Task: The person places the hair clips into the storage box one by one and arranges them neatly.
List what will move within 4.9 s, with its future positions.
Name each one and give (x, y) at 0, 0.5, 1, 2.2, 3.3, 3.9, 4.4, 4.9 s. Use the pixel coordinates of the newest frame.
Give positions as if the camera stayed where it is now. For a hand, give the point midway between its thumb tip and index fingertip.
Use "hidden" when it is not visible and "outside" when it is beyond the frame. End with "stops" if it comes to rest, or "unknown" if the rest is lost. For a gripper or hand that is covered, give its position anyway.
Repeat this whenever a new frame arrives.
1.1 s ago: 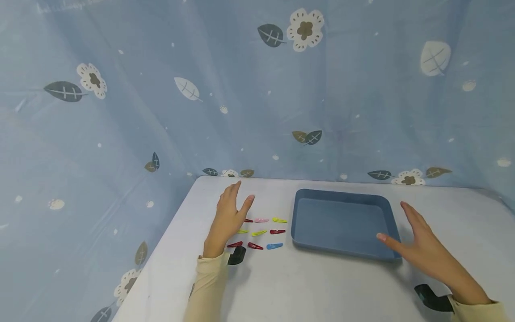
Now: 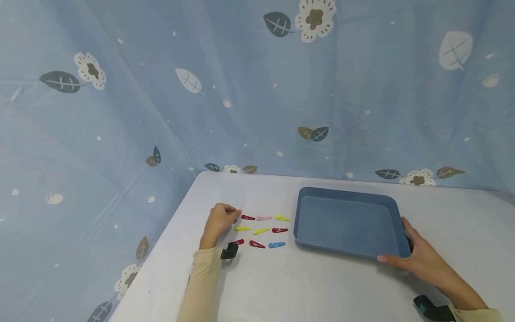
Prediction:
dark red hair clip: (248, 217) (248, 217) (248, 218) (248, 215) (263, 214) (281, 210) (301, 212) (324, 214)
left hand: (237, 214) (238, 218) (240, 220) (240, 216) (255, 215) (272, 210) (293, 211) (315, 214)

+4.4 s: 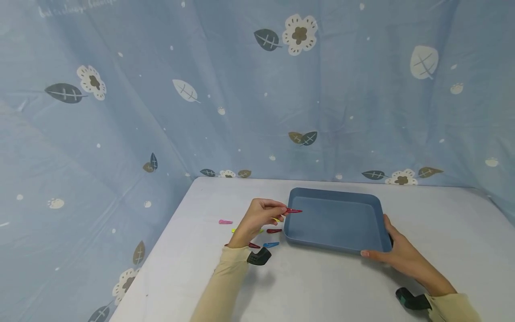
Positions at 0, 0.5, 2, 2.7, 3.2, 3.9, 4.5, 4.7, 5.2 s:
dark red hair clip: (293, 211) (314, 212) (350, 223) (357, 230) (357, 234) (356, 238) stops
left hand: (285, 210) (306, 212) (343, 224) (349, 230) (351, 236) stops

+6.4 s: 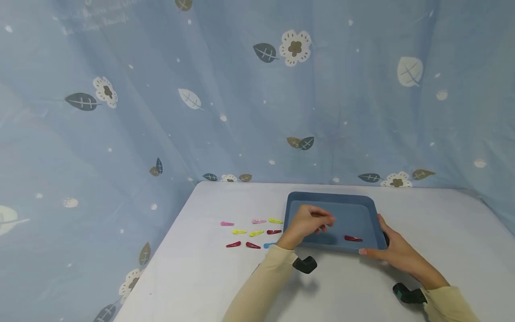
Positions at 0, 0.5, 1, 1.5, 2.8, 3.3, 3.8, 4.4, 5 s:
left hand: (335, 220) (314, 214) (289, 199) (261, 190) (247, 213) (249, 218) stops

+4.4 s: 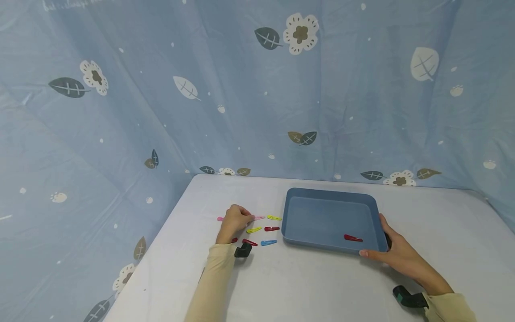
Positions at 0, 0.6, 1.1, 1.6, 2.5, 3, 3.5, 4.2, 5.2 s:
light pink hair clip: (258, 217) (258, 216) (261, 214) (266, 212) (282, 210) (292, 212) (302, 213) (315, 217) (327, 225)
left hand: (250, 220) (250, 217) (253, 215) (259, 213) (273, 212) (284, 213) (294, 214) (307, 217) (320, 226)

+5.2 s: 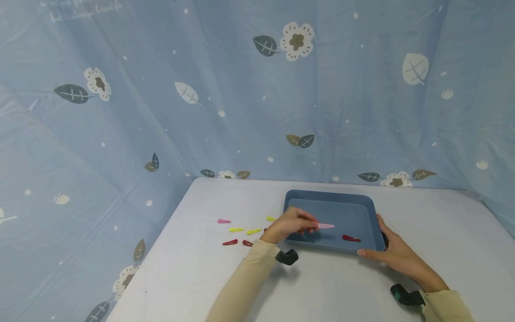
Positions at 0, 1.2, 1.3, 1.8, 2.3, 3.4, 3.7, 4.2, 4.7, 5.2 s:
left hand: (318, 227) (324, 233) (324, 233) (324, 234) (324, 234) (319, 228) (311, 219) (287, 205) (268, 199) (261, 200)

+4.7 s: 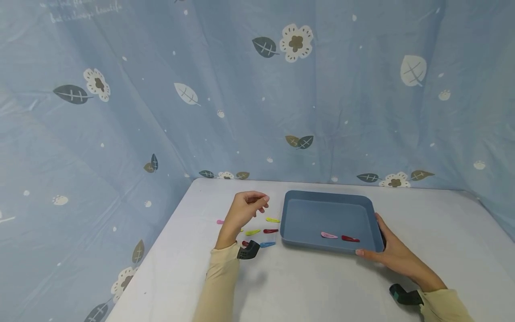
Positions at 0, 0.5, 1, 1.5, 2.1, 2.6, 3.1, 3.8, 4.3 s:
left hand: (267, 199) (261, 200) (259, 207) (259, 214) (264, 218) (267, 222) (266, 221) (265, 217) (266, 212)

